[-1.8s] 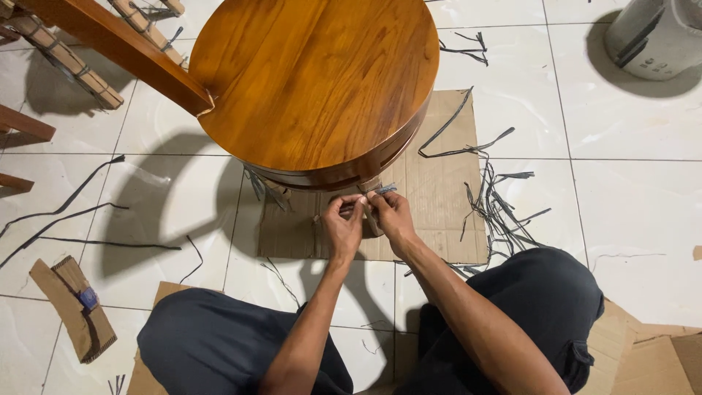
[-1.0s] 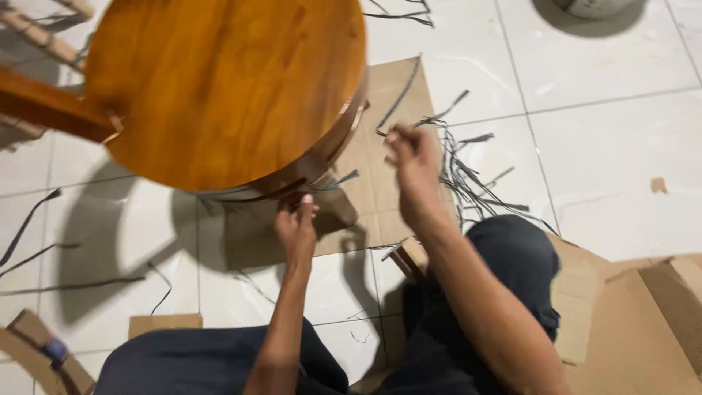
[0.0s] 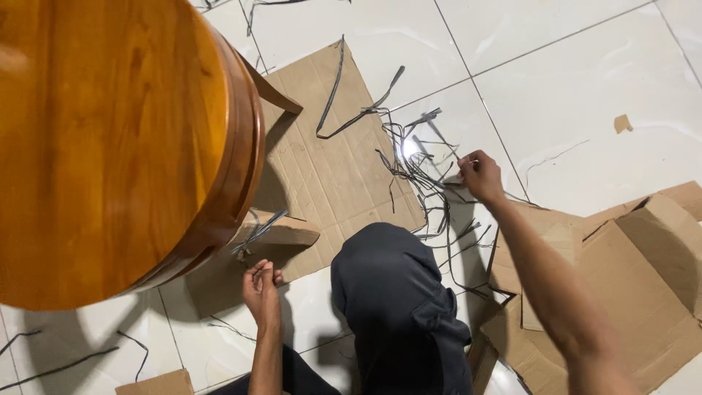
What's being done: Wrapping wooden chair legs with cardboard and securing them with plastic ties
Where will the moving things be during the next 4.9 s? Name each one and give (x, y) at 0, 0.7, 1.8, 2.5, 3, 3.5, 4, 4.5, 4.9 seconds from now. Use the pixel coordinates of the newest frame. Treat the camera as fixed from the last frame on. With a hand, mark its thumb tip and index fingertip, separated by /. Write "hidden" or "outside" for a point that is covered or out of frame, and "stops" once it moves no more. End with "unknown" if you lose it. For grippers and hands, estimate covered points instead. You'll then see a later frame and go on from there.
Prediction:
gray plastic tie: (448, 148) (314, 174) (281, 227) (277, 279) (261, 279) (257, 293) (258, 291) (254, 290) (254, 298)
left hand: (268, 267)/(267, 263) (241, 262)/(232, 258) (266, 243)/(257, 238) (251, 278)/(262, 283) (257, 289)/(267, 292) (265, 294)/(270, 297) (268, 297)/(274, 297) (271, 313)/(280, 317) (262, 306)/(268, 301)
right hand: (458, 165)/(460, 169) (331, 174)/(330, 168) (301, 233)/(297, 236) (274, 285)/(274, 285) (271, 290)/(266, 283) (254, 310)/(249, 286) (255, 306)/(243, 289) (276, 285)/(257, 280) (277, 291)/(254, 282)

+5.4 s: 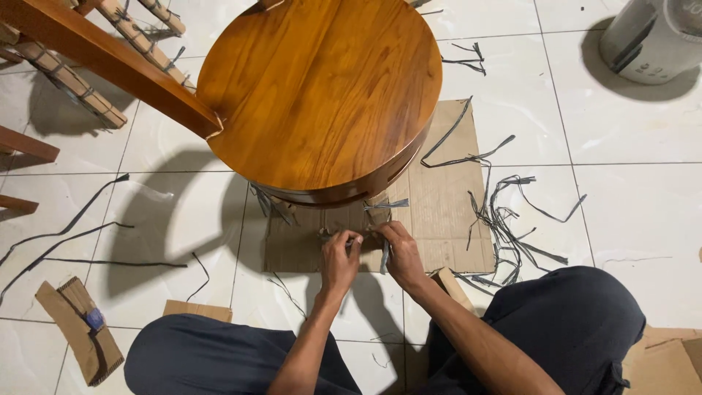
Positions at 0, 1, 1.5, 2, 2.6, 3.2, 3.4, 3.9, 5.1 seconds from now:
gray plastic tie: (372, 234) (372, 228) (369, 227) (369, 223) (379, 221) (380, 216) (384, 212) (382, 208) (371, 215)
left hand: (357, 237)/(360, 237) (373, 224)/(379, 241) (366, 223)/(369, 224) (335, 219)/(340, 218) (320, 213)/(326, 214) (337, 209)/(341, 219) (340, 210)/(344, 218) (336, 207)/(340, 218) (321, 205)/(326, 207)
right hand: (378, 238)/(371, 232) (382, 231)/(372, 230) (382, 233)/(373, 233) (383, 236)/(380, 238) (401, 221)/(403, 217) (401, 213)/(417, 200) (388, 217)/(399, 217) (403, 219)/(405, 217) (390, 212)/(386, 217)

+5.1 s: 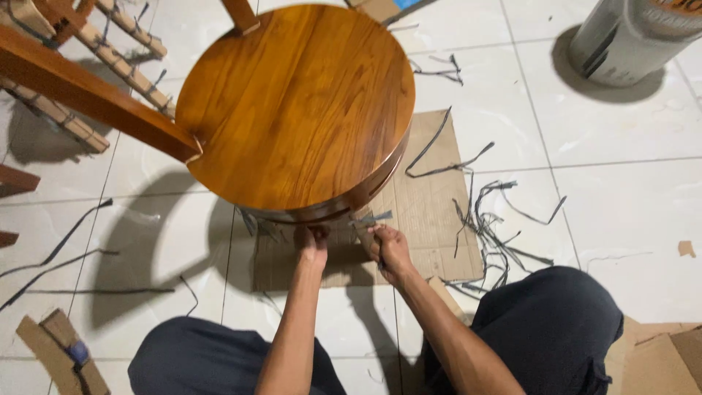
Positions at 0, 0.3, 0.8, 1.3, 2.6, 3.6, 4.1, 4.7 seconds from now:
gray plastic tie: (358, 229) (361, 226) (357, 227) (357, 227) (367, 234) (361, 235) (360, 237) (359, 243)
left hand: (308, 221)/(313, 222) (348, 232)/(343, 228) (349, 236)/(346, 235) (349, 233)/(348, 244) (364, 233)/(358, 230) (360, 232)/(357, 232) stops
right hand: (375, 227)/(372, 232) (375, 227)/(372, 232) (369, 225)/(365, 231) (369, 227)/(364, 232) (365, 231)/(366, 229) (362, 229)/(362, 228) (363, 236)/(361, 231) (366, 242)/(361, 234)

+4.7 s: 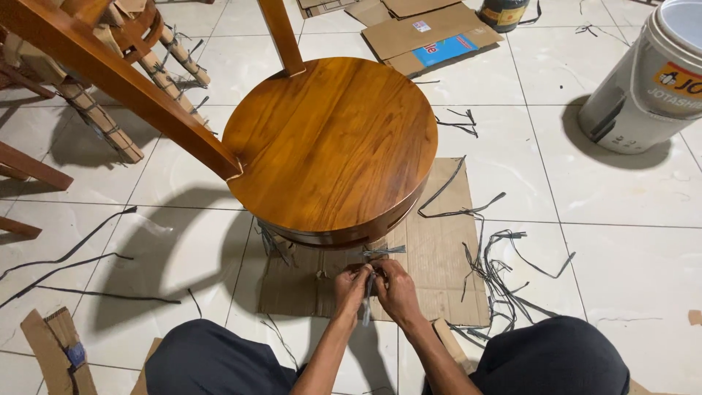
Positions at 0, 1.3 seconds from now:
gray plastic tie: (370, 278) (375, 264)
right hand: (377, 276)/(372, 268) (382, 262)/(379, 272)

